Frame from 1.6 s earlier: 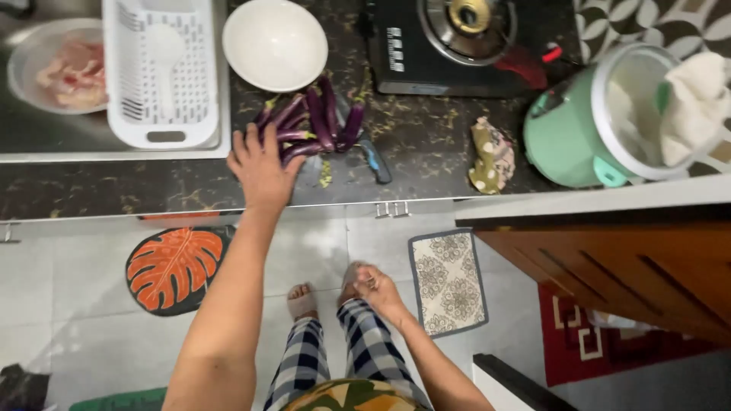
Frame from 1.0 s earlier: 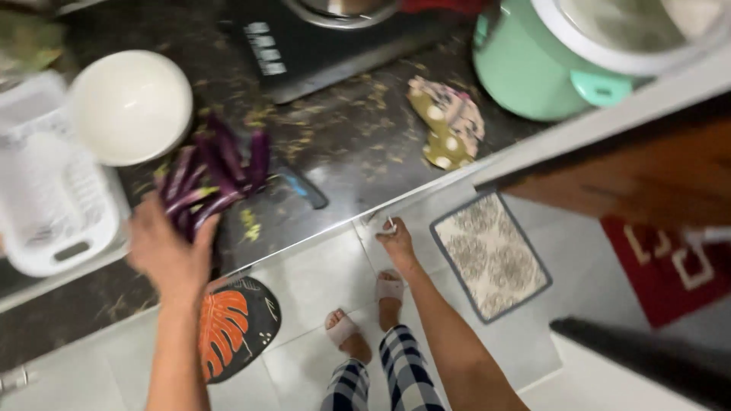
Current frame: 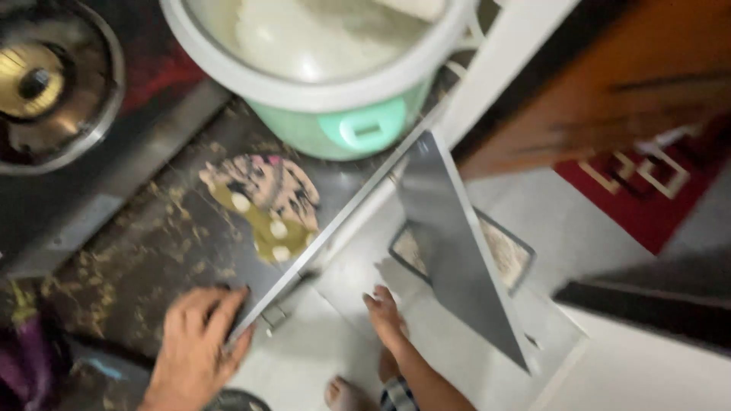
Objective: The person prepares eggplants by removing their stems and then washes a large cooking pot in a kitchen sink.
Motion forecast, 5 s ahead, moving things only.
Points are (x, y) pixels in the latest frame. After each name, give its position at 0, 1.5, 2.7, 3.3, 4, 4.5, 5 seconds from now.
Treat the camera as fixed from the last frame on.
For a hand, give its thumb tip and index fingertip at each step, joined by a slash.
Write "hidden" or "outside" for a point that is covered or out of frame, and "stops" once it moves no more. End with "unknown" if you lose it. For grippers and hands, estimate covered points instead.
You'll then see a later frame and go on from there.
steel cooking pot: hidden (380, 330) outside outside outside outside outside
round steel pot lid: hidden (373, 336) outside outside outside outside hidden
grey cabinet door: (460, 245) (460, 245) (430, 279) (364, 279) (327, 269) stops
left hand: (249, 327)/(240, 292) (213, 358)/(214, 322) outside outside outside outside unknown
right hand: (369, 295)/(375, 293) (425, 342)/(430, 364) outside/(487, 386) (331, 389)/(339, 379) (241, 393)/(252, 363) outside unknown

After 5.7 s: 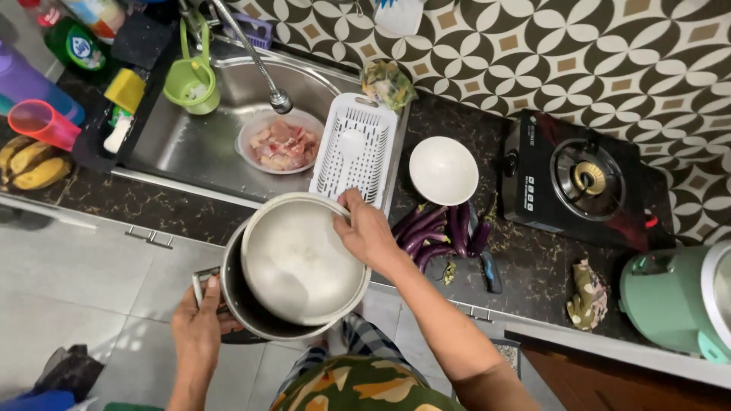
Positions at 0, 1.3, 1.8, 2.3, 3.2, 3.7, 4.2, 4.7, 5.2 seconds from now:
steel cooking pot: (280, 280) (296, 252) (297, 253) (286, 241) (193, 129) (215, 108) (211, 98) (223, 105) (230, 114)
round steel pot lid: (305, 259) (555, 277) (536, 271) stops
flexible metal faucet: (246, 46) (246, 46) (246, 46) (246, 46) (246, 46) outside outside stops
left hand: (212, 279)/(223, 280) (221, 257)/(230, 266) (219, 249)/(222, 259) (206, 218)/(213, 235) (215, 36)/(210, 22) outside/(200, 22) outside (200, 41)/(193, 8) (205, 70)/(207, 66)
right hand: (338, 219)/(343, 210) (578, 322)/(583, 323) unknown

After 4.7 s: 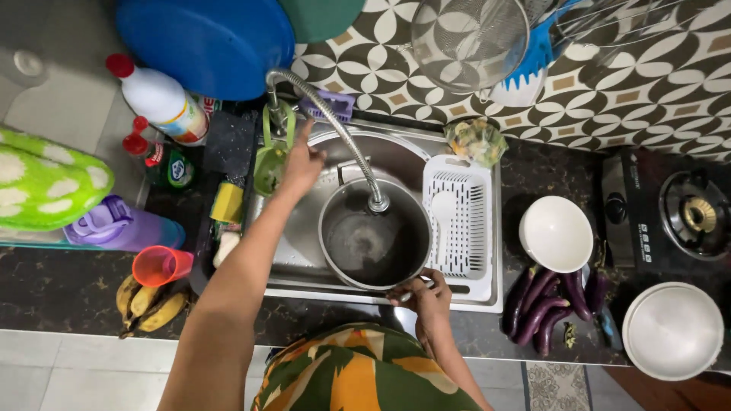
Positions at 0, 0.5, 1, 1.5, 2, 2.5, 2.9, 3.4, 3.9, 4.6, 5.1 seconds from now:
steel cooking pot: (375, 234) (371, 233) (366, 232) (363, 229) (371, 227) (367, 226) (351, 227) (291, 265) (305, 253) (363, 233) (375, 231)
left hand: (323, 155)/(308, 119) (334, 187)/(333, 180) (327, 185)/(325, 190) (326, 182)/(317, 201) (335, 182)/(324, 203) (322, 182)/(315, 201) (302, 173)/(299, 188) (268, 172)/(260, 185) (288, 162)/(274, 178) (324, 216)/(307, 215) (330, 229)/(315, 234)
right hand: (408, 283)/(414, 273) (405, 283)/(411, 266) (413, 272)/(414, 252) (423, 250)/(429, 237) (369, 245)/(371, 239) (368, 253)/(373, 250) (354, 287)/(369, 287) (344, 273)/(348, 277) (356, 239)/(349, 234) (363, 286)/(380, 290) (387, 291)/(385, 294)

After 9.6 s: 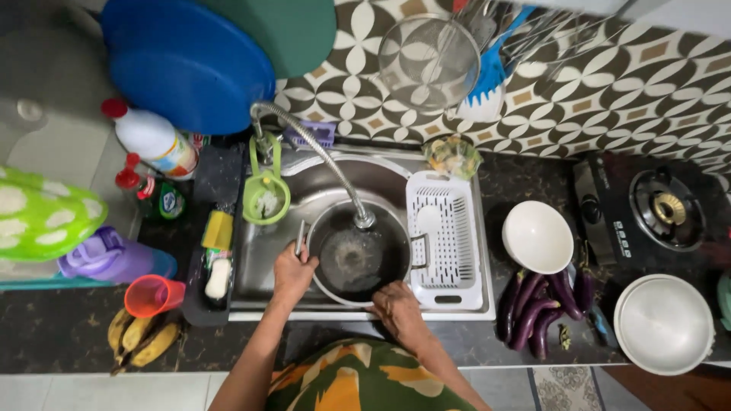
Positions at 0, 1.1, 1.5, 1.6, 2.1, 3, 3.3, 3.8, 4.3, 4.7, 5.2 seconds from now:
right hand: (364, 307)/(381, 312) (364, 306)/(377, 307) (362, 306)/(377, 304) (377, 288)/(390, 284) (420, 235)/(414, 237) stops

